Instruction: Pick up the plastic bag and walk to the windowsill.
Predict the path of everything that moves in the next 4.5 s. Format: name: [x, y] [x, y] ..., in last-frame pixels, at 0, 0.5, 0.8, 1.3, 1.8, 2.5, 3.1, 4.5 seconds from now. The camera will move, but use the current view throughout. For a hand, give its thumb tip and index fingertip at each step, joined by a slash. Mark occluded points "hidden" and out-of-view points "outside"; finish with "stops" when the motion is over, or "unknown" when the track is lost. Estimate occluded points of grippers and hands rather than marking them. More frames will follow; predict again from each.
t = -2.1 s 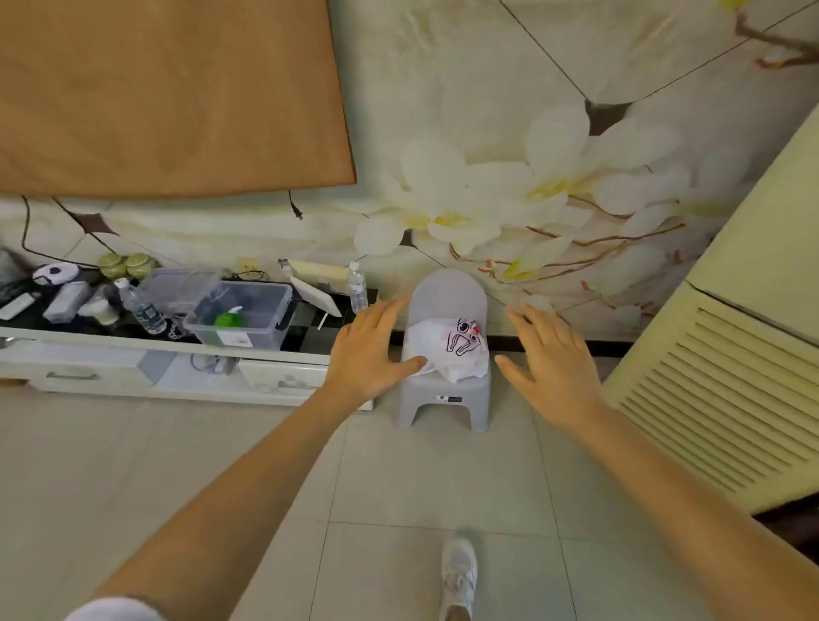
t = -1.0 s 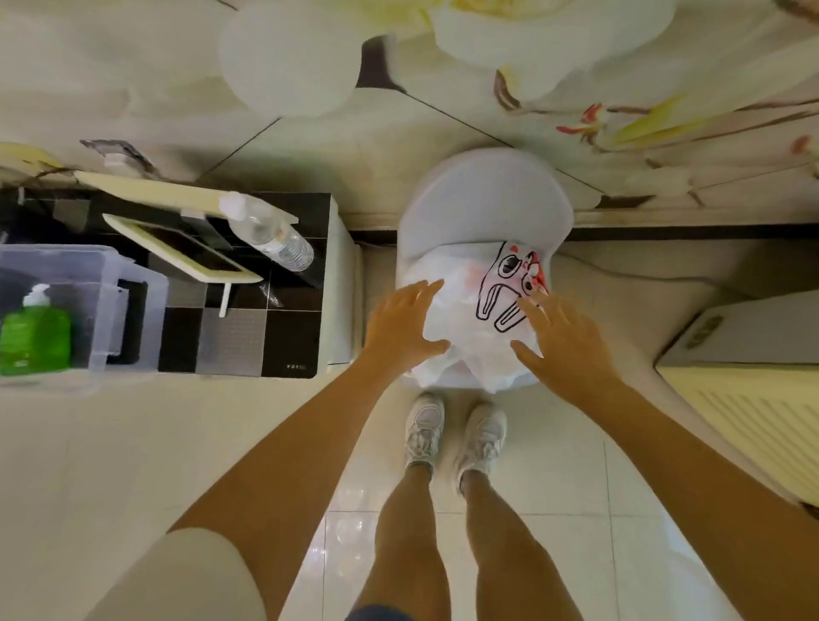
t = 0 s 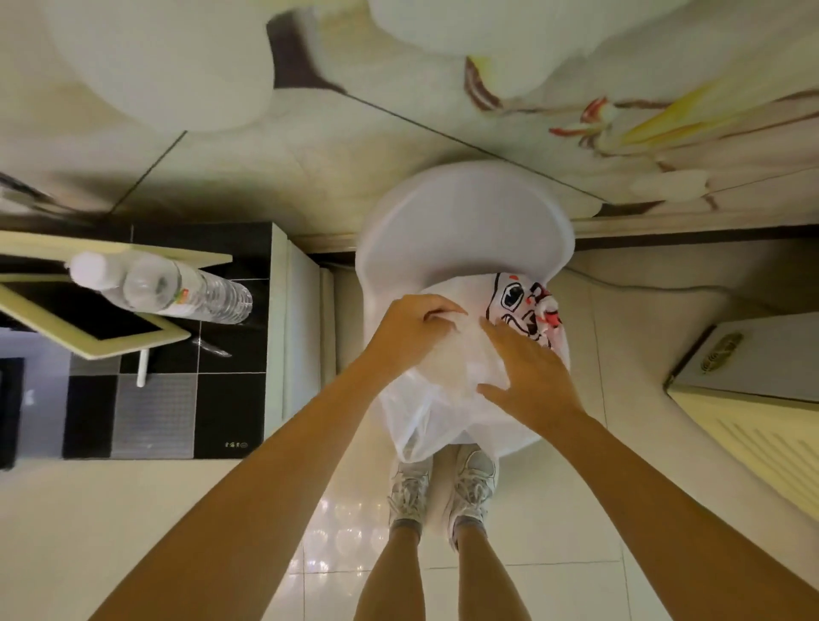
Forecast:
white plastic bag with cartoon face: [463, 365] [494, 336] [702, 243] hidden hidden hidden hidden hidden
left hand: [440, 322]/[464, 318] [523, 84]/[532, 35] outside unknown
right hand: [472, 383]/[485, 316] [661, 206]/[601, 198] outside unknown

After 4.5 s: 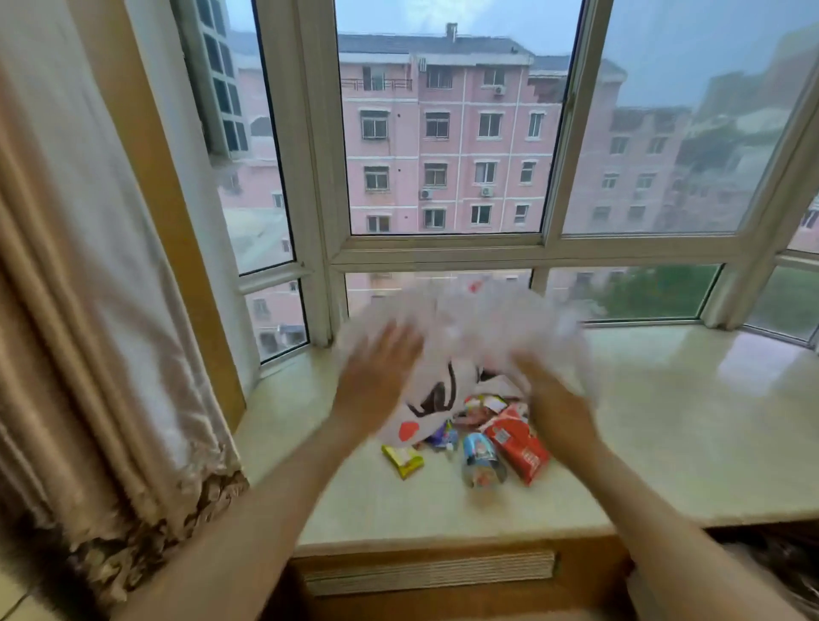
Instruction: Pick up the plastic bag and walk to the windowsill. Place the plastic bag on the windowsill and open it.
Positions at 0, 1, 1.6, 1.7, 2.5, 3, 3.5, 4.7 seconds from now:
white plastic bag with cartoon face: [461, 352] [454, 394] [425, 363] [419, 357] [380, 317] [397, 346] [380, 345] [379, 337]
left hand: [399, 352]/[422, 321] [424, 306]/[424, 313] [339, 274]/[342, 282] [325, 280]/[321, 268] [323, 265]/[327, 268] [406, 329]/[395, 330] [395, 319]/[393, 311] [367, 323]/[347, 338]
right hand: [527, 391]/[502, 356] [466, 342]/[458, 327] [444, 346]/[443, 338] [442, 329]/[437, 328] [446, 343]/[446, 344] [447, 369]/[447, 373] [403, 352]/[399, 316] [432, 329]/[431, 337]

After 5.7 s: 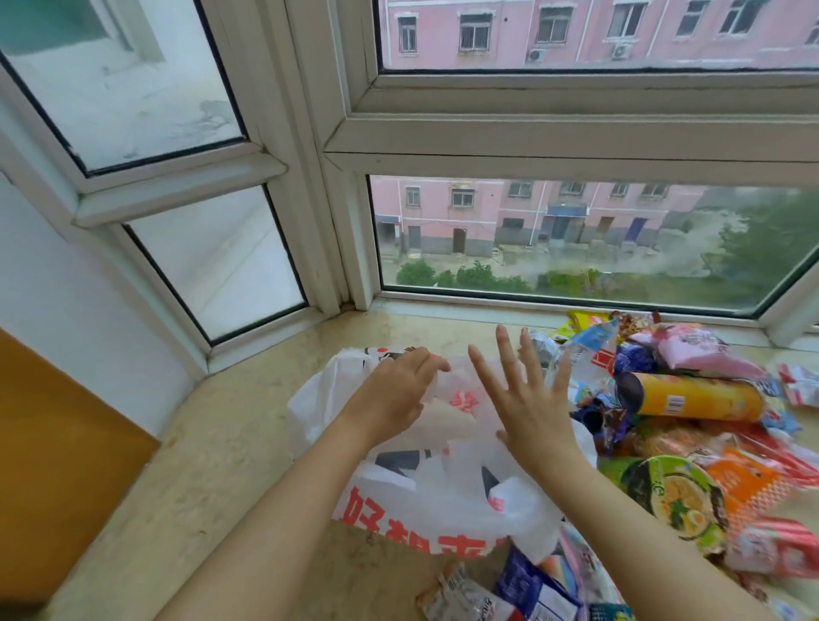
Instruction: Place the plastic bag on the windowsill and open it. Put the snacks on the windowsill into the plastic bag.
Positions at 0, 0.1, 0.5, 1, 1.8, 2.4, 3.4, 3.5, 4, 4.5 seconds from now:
white plastic bag with cartoon face: [442, 461] [431, 456] [432, 458] [446, 458] [424, 490] [429, 502] [421, 536] [418, 544] [414, 543] [360, 577]
small yellow snack packet: outside outside outside outside outside outside outside outside outside [416, 465]
left hand: [417, 398]/[448, 364] [399, 400]/[447, 371] [335, 413]/[377, 362] [425, 444]/[444, 399] [390, 461]/[394, 451] [383, 491]/[385, 416] [339, 527]/[313, 462] [359, 538]/[308, 460] [352, 501]/[336, 523] [272, 498]/[275, 529]
right hand: [511, 437]/[481, 348] [525, 427]/[470, 361] [572, 468]/[515, 399] [456, 462]/[440, 387] [465, 394]/[467, 354] [469, 442]/[466, 400] outside outside outside [377, 517]/[397, 473]

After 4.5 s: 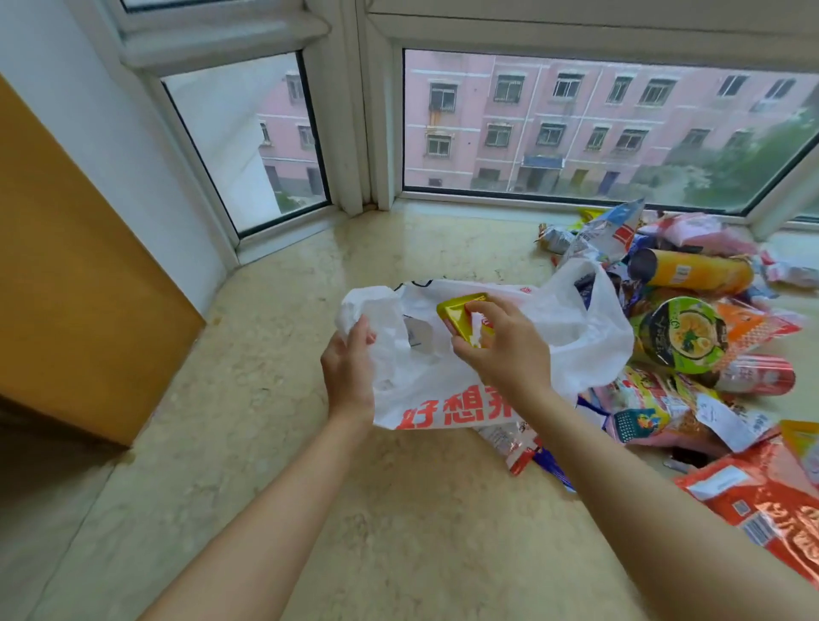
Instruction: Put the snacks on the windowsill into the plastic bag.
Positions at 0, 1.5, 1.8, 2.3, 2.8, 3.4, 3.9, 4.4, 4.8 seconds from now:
white plastic bag with cartoon face: [461, 359] [461, 376] [461, 367] [387, 427] [356, 450] [330, 429] stops
small yellow snack packet: [466, 319] [457, 350] [451, 346] [344, 414] [315, 447] stops
white snack packet with red edge: [512, 444] [512, 444] [512, 444] [512, 444] [512, 444] [512, 444] [477, 464] [486, 454] [489, 403]
dark blue snack packet: [558, 458] [558, 458] [558, 458] [558, 458] [558, 458] [558, 458] [544, 428] stops
left hand: [363, 318]/[371, 340] [461, 297]/[487, 265] [497, 371]/[491, 337] [357, 471]/[372, 434] [361, 388]/[368, 348] [483, 465]/[474, 412] [493, 486]/[503, 413] [499, 488]/[502, 424] [526, 412]/[483, 353]
right hand: [454, 336]/[466, 304] [473, 444]/[481, 374] [489, 445]/[498, 379] [452, 423]/[471, 337] [413, 428]/[419, 341] [498, 485]/[498, 403] [537, 464]/[536, 392] [542, 477]/[532, 404] [544, 475]/[540, 414]

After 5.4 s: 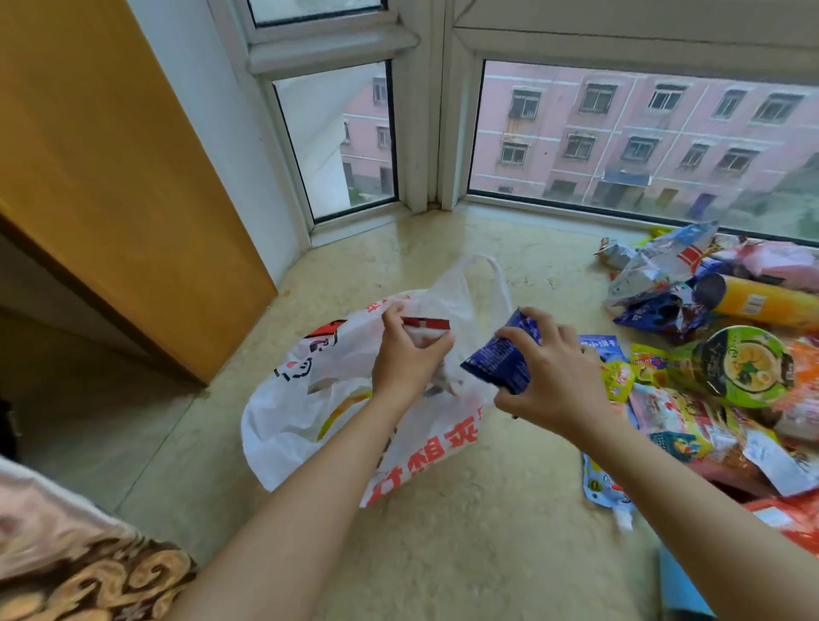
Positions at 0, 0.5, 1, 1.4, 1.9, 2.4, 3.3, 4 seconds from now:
white plastic bag with cartoon face: [358, 397] [358, 397] [358, 397] [370, 397] [373, 404] [441, 398] [459, 427] [480, 454]
white snack packet with red edge: [427, 343] [415, 353] [431, 373] [445, 389] [462, 411] stops
dark blue snack packet: [504, 356] [434, 353] [412, 348] [431, 361] [442, 377] [496, 378] [516, 397] [532, 430]
left hand: [454, 332]/[408, 305] [405, 325]/[402, 308] [401, 384]/[407, 319] [423, 393]/[431, 369] [439, 422]/[457, 378] [485, 418]/[491, 395] [509, 417]/[509, 378] [441, 542]/[471, 436]
right hand: [500, 397]/[501, 336] [432, 383]/[437, 332] [384, 371]/[407, 317] [441, 407]/[453, 363] [508, 428]/[478, 411] [600, 409]/[584, 408] [597, 520]/[595, 548] [650, 532]/[644, 556]

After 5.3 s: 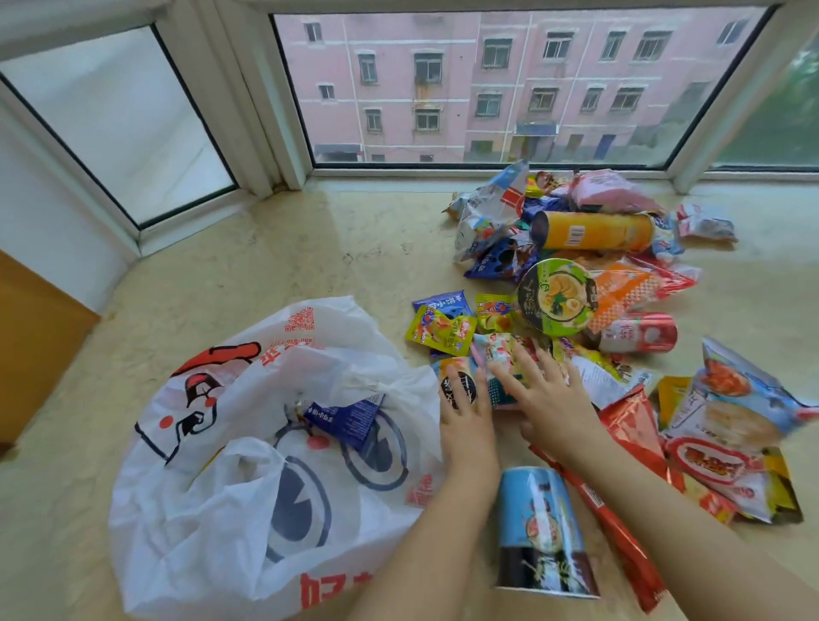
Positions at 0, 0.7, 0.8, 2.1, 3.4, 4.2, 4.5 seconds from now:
white plastic bag with cartoon face: [282, 461] [282, 461] [282, 461] [297, 448] [276, 455] [250, 415] [221, 420]
light blue spouted drink pouch: [458, 384] [482, 364] [484, 401] [313, 496] [313, 496] hidden hidden
pink colorful snack bag: [509, 368] [513, 352] [512, 350] [256, 460] [235, 436] stops
left hand: [489, 423]/[464, 366] [479, 407]/[486, 343] [457, 430]/[472, 365] [241, 444]/[250, 385] [190, 472]/[132, 487] [195, 394]/[210, 325] [386, 398]/[375, 368]
right hand: [544, 454]/[502, 374] [521, 392]/[513, 350] [524, 393]/[512, 349] [306, 477]/[285, 424] [347, 383]/[350, 342] [394, 273]/[401, 221] [496, 350]/[495, 316]

